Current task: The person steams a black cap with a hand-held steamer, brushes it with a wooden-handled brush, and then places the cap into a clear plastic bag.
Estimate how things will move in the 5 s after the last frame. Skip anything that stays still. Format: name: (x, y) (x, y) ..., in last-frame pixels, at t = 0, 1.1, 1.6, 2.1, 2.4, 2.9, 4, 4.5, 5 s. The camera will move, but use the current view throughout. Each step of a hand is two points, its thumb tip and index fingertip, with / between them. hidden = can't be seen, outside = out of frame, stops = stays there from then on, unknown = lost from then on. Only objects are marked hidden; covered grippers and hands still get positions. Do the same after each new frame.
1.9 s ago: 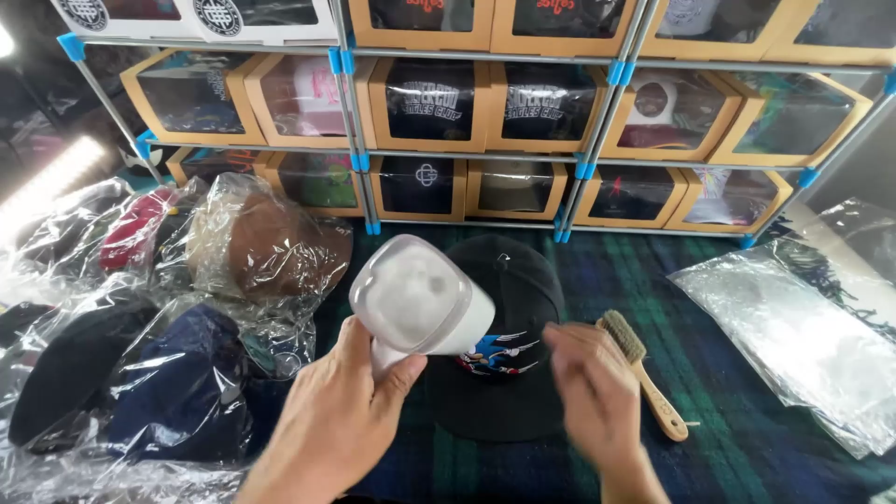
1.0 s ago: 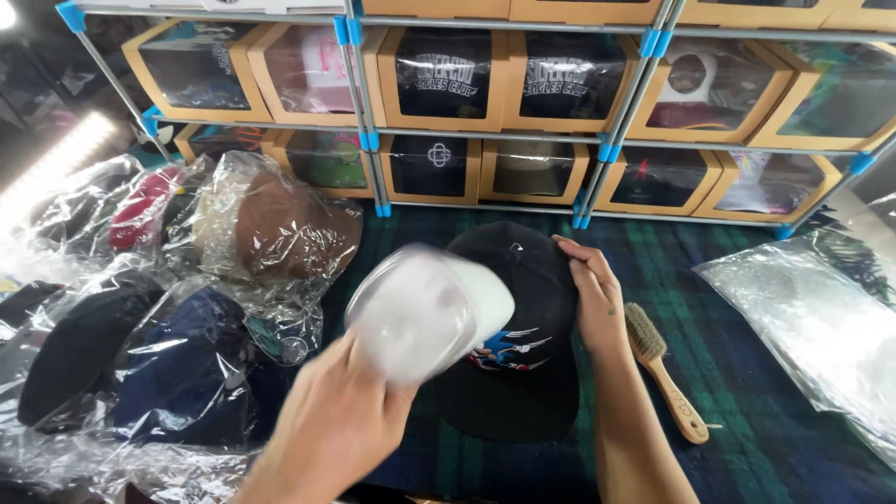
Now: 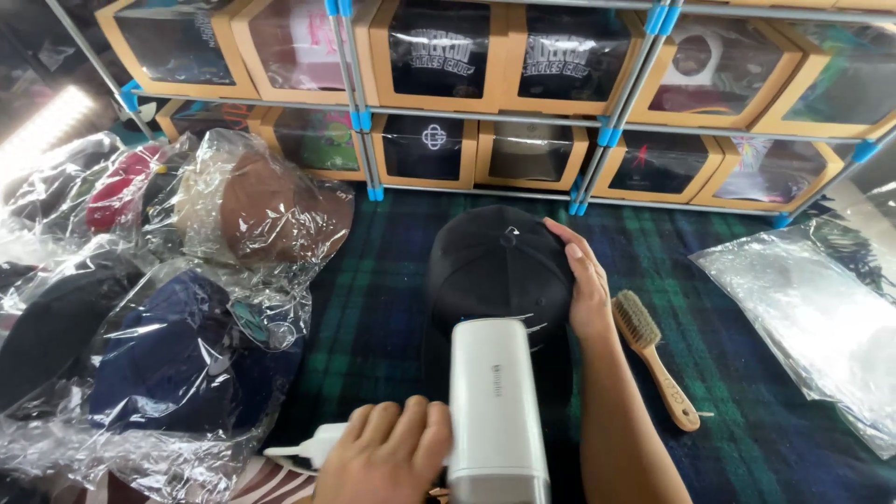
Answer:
white hand-held steamer: (490, 417) (626, 414) (483, 431) (455, 420) (412, 397) (451, 247) (583, 411) (546, 414) (444, 209)
left hand: (447, 443)/(436, 411) (588, 408)/(583, 381) (427, 432)/(424, 425) (398, 421)/(411, 410) (386, 402)/(382, 391) (442, 299)/(421, 287) (526, 409)/(519, 400) (478, 408)/(471, 415) (419, 274)/(422, 244)
right hand: (571, 245)/(546, 224) (601, 250)/(551, 224) (596, 249)/(551, 225) (591, 249)/(548, 226) (588, 247)/(546, 223) (590, 250)/(556, 221) (598, 244)/(548, 220) (606, 249)/(555, 226) (584, 249)/(552, 221)

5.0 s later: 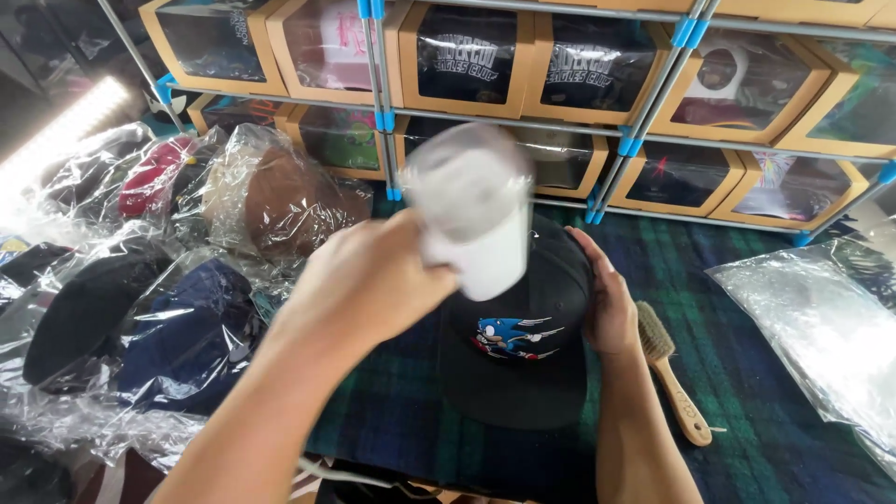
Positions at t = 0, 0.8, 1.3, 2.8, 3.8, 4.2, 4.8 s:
white hand-held steamer: (470, 213) (370, 297) (477, 174) (440, 174) (377, 258) (376, 272) (510, 241)
left hand: (444, 276)/(446, 246) (373, 333)/(374, 340) (462, 206)/(426, 198) (427, 216)/(388, 234) (378, 288)/(374, 287) (376, 297)/(368, 310) unknown
right hand: (604, 259)/(572, 230) (588, 256)/(567, 231) (592, 260)/(568, 236) (597, 254)/(569, 232) (598, 255)/(571, 231) (597, 255)/(570, 232) (597, 383)/(592, 352)

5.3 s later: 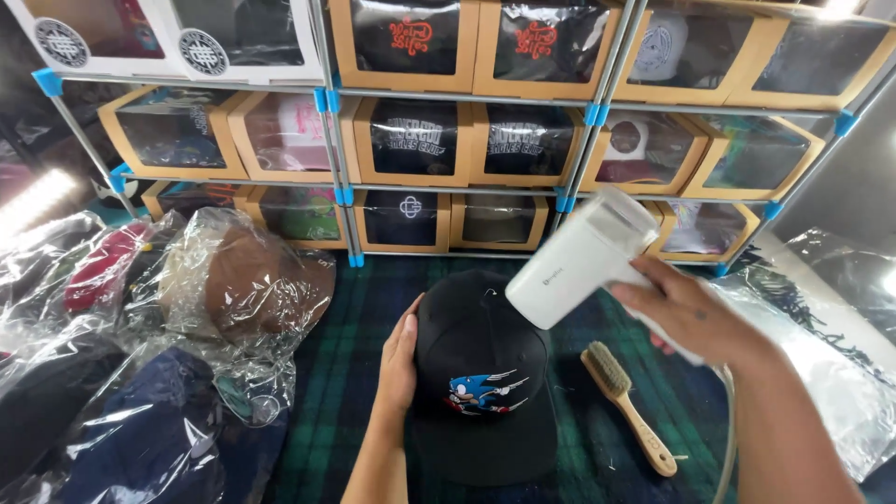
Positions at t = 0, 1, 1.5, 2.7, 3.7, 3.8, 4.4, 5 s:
white hand-held steamer: (588, 263) (559, 264) (582, 407) (582, 404) (593, 390) (586, 405) (328, 395) (319, 346)
left hand: (414, 314)/(427, 294) (408, 321)/(426, 302) (405, 433)/(418, 412) (380, 471)/(448, 428) (376, 475)/(450, 429) (377, 477)/(453, 429) (353, 492)/(383, 457) (322, 346)/(327, 360)
right hand: (619, 290)/(616, 268) (589, 274)/(589, 291) (648, 451)/(635, 440) (639, 449)/(628, 419) (650, 426)/(649, 416) (643, 451)/(627, 410) (364, 439)/(377, 379) (528, 431)/(520, 423)

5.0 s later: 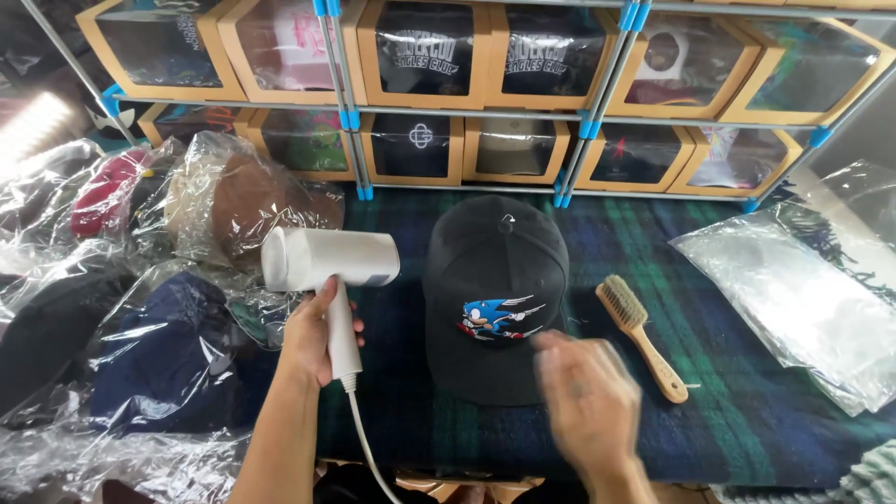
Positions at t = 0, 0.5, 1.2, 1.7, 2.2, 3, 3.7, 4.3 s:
wooden-handled brush: (641, 337) (637, 313) (610, 313) (554, 207) (614, 271) (551, 241) (484, 174) (402, 283)
left hand: (335, 277)/(341, 292) (337, 271)/(336, 303) (424, 278)/(422, 264) (438, 353)/(428, 323) (437, 351)/(429, 328) (531, 251)/(535, 224) (473, 177)/(464, 194) (395, 291)/(391, 276)
right hand: (548, 356)/(539, 349) (634, 338)/(651, 331) (606, 335)/(612, 305) (569, 220)/(558, 214) (615, 294)/(612, 276) (550, 256)/(551, 219) (565, 243)/(552, 233) (561, 250)/(550, 236)

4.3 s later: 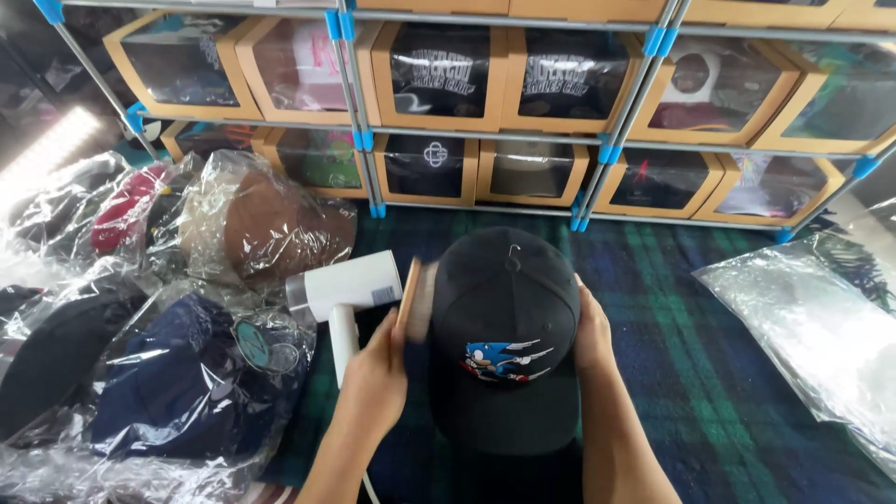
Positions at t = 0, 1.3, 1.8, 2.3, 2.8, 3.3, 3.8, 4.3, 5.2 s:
black cap with Sonic embroidery: (504, 339) (504, 339) (507, 328) (511, 216) (504, 225) stops
wooden-handled brush: (407, 319) (633, 345) (649, 352) stops
clear plastic bag: hidden hidden hidden hidden hidden (850, 343) (863, 333) (883, 311) outside
left hand: (399, 326)/(398, 307) (424, 359)/(414, 332) (441, 306)/(436, 305) (467, 195)/(461, 207) (553, 238)/(554, 219) (856, 397)/(853, 369) (848, 390)/(842, 374) (829, 365)/(813, 366) outside/(860, 331)
right hand: (577, 287)/(567, 270) (622, 351)/(637, 314) (557, 306)/(533, 306) (561, 206)/(540, 212) (690, 259)/(685, 256) outside outside outside outside

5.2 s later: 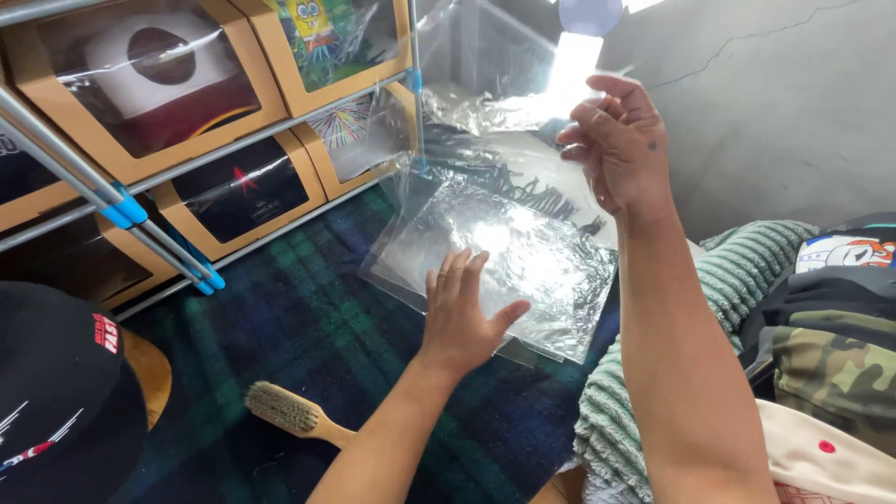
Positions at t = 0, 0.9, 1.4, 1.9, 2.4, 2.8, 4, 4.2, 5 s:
wooden-handled brush: (311, 420) (311, 420) (311, 420) (311, 420) (311, 420) (311, 420) (311, 420) (332, 412) (424, 388)
clear plastic bag: (497, 91) (515, 160) (515, 160) hidden hidden hidden hidden hidden hidden
clear plastic bag: (490, 259) (475, 247) (481, 244) (485, 222) (487, 195) (482, 181) (173, 481) outside outside
stack of clear plastic bags: (493, 273) (493, 273) (480, 282) (486, 281) (484, 278) (486, 279) (516, 267) stops
left hand: (527, 306)/(488, 255) (476, 284)/(472, 293) (429, 253)/(428, 265) (383, 210)/(377, 222) (339, 173)/(337, 189) (307, 176)/(314, 196) outside outside outside
right hand: (576, 109)/(588, 86) (571, 189)/(584, 173) (563, 240)/(558, 227) (560, 237)/(565, 228) (566, 227)/(567, 222) (566, 227)/(568, 223) (380, 420)/(380, 379) (366, 439)/(345, 420) (441, 401)/(441, 377)

